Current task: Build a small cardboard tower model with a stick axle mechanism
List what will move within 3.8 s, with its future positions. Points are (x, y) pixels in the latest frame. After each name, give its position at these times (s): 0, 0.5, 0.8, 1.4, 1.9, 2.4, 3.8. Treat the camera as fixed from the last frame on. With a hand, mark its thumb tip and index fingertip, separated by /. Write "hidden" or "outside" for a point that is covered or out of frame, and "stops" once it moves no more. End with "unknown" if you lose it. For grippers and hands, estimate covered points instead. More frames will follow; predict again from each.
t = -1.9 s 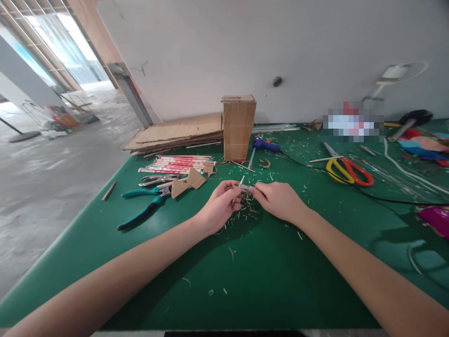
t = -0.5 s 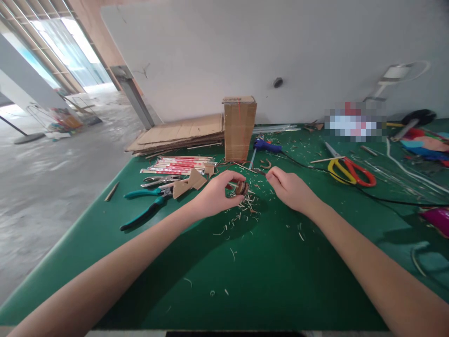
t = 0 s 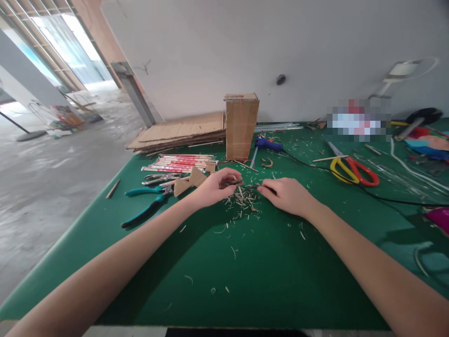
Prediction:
metal utility knife: (254, 186) (249, 190) (247, 191) (246, 196) (246, 197) (242, 192) (241, 193)
left hand: (236, 189)/(242, 178) (236, 191)/(244, 183) (237, 191)/(242, 184) (234, 191)/(240, 185) (237, 188)/(236, 185) (237, 187)/(236, 186) (232, 187)/(232, 185)
right hand: (259, 189)/(267, 196) (253, 192)/(263, 197) (251, 192)/(262, 196) (251, 197)/(262, 200) (250, 197)/(261, 201) (247, 193)/(260, 198) (246, 196)/(258, 200)

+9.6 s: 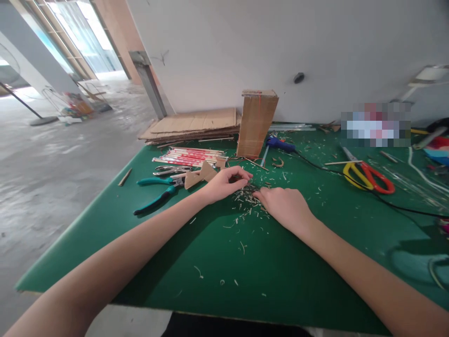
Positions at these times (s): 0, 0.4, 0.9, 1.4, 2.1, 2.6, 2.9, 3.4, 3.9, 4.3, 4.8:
left hand: (247, 182)/(249, 183) (243, 181)/(251, 180) (247, 182)/(244, 181) (241, 180)/(244, 182) (245, 182)/(248, 184) (239, 182)/(246, 183) (239, 181)/(244, 184) (235, 179)/(247, 183) (236, 180)/(245, 184) (247, 183)/(249, 183) (245, 180)/(243, 171)

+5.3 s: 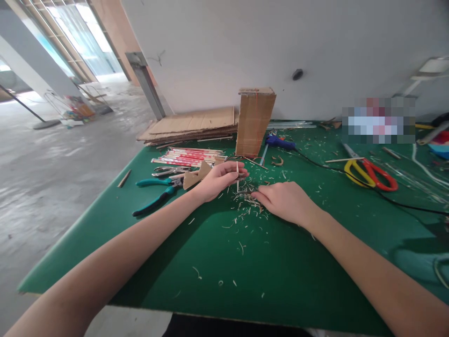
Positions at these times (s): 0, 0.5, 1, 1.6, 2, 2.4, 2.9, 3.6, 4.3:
left hand: (239, 173)/(245, 166) (236, 167)/(240, 167) (236, 170)/(242, 169) (243, 174)/(243, 176) (244, 175)/(242, 178) (235, 165)/(236, 166) (231, 172)/(234, 166) (228, 155)/(233, 162) (237, 166)/(241, 163)

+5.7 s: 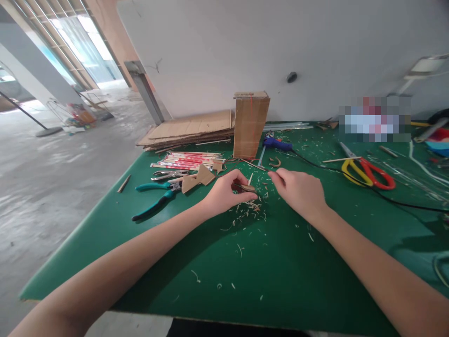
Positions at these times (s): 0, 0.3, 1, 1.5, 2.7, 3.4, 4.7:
cardboard wheel on a stick axle: (246, 188) (244, 187) (245, 181) (247, 185) (257, 181) (254, 180) (264, 174)
metal utility knife: (265, 171) (256, 182) (267, 170) (273, 166) hidden hidden hidden
left hand: (257, 197)/(246, 187) (257, 194)/(245, 186) (244, 176)/(240, 173) (242, 176)/(250, 181) (247, 183)/(247, 178) (242, 178)/(238, 175) (209, 174)/(204, 171)
right hand: (271, 175)/(281, 186) (264, 181)/(275, 191) (273, 177)/(271, 177) (277, 174)/(276, 172) (266, 180)/(266, 176) (267, 178)/(268, 175) (276, 176)/(273, 171)

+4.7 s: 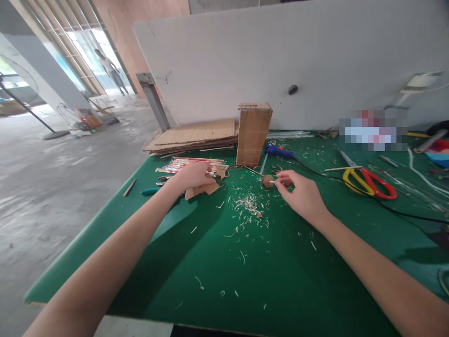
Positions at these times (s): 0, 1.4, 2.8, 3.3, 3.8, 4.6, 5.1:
cardboard wheel on a stick axle: (267, 182) (254, 186) stops
metal utility knife: hidden (291, 180) (300, 171) (314, 180) stops
cardboard triangle: (210, 187) (250, 171) (263, 214) (266, 216) (271, 220) (279, 216) (274, 219)
cardboard triangle: (192, 193) (230, 166) (242, 209) (248, 209) hidden hidden hidden
short wooden stick: (254, 171) (254, 171) (254, 171) hidden hidden (307, 164) hidden
left hand: (214, 180)/(209, 177) (236, 171)/(233, 159) (244, 212)/(235, 199) (252, 220)/(249, 206) (248, 214)/(255, 210) (262, 235)/(276, 234) (261, 227)/(266, 224)
right hand: (279, 184)/(276, 179) (292, 185)/(296, 179) (300, 179)/(299, 172) (252, 174)/(245, 171) (260, 165)/(253, 165) (304, 154)/(290, 155) (378, 121)/(354, 129)

